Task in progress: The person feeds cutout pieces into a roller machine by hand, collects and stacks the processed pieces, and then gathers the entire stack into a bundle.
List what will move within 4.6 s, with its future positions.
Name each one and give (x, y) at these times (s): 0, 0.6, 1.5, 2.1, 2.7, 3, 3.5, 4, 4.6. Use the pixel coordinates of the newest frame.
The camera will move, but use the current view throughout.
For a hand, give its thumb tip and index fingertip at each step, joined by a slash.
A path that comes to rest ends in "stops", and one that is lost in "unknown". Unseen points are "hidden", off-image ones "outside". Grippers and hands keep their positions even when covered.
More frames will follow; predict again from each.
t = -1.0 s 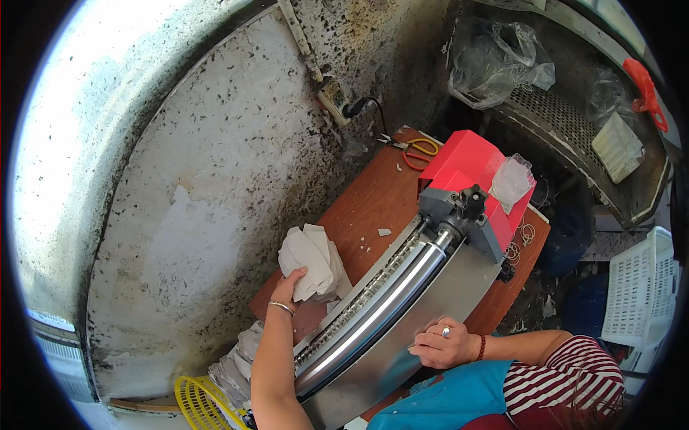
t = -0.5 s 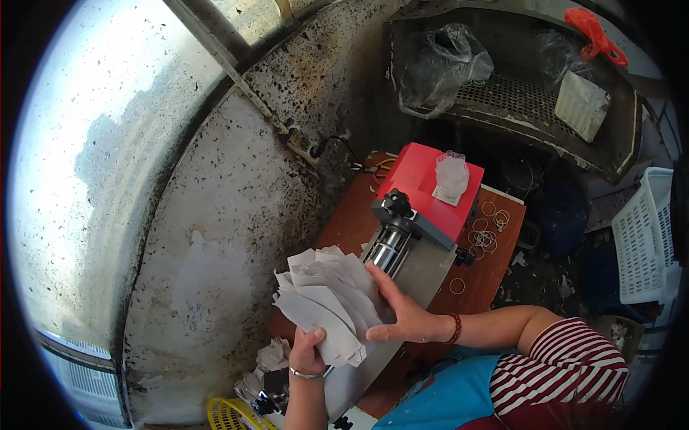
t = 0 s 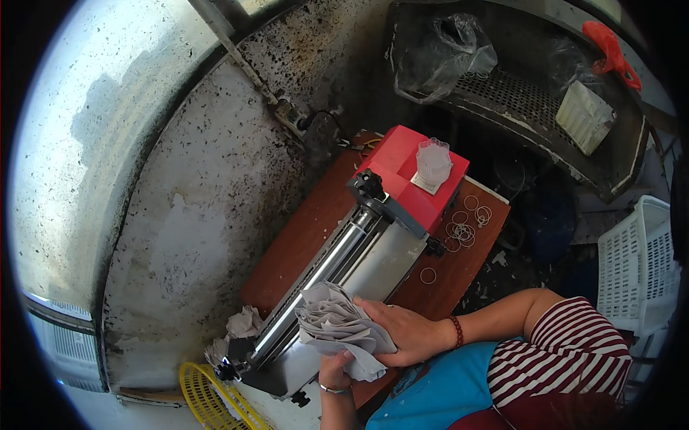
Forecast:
stack of grey cutout pieces: (339, 326) (352, 361) (359, 401) (372, 393) (358, 403) (371, 379) (382, 376) stops
left hand: (348, 354)/(336, 320) (340, 391)/(340, 359) (349, 417)/(345, 375) (361, 412)/(357, 373) (353, 417)/(350, 382) (361, 409)/(358, 378) (368, 400)/(372, 378) (371, 403)/(374, 390) (373, 405)/(376, 388)
right hand: (371, 356)/(357, 294) (402, 350)/(396, 341) (408, 362)/(399, 354) (410, 368)/(401, 349) (400, 333)/(398, 330) (391, 366)/(384, 361) (403, 351)/(397, 347) (451, 250)/(450, 244) (436, 278)/(434, 275)

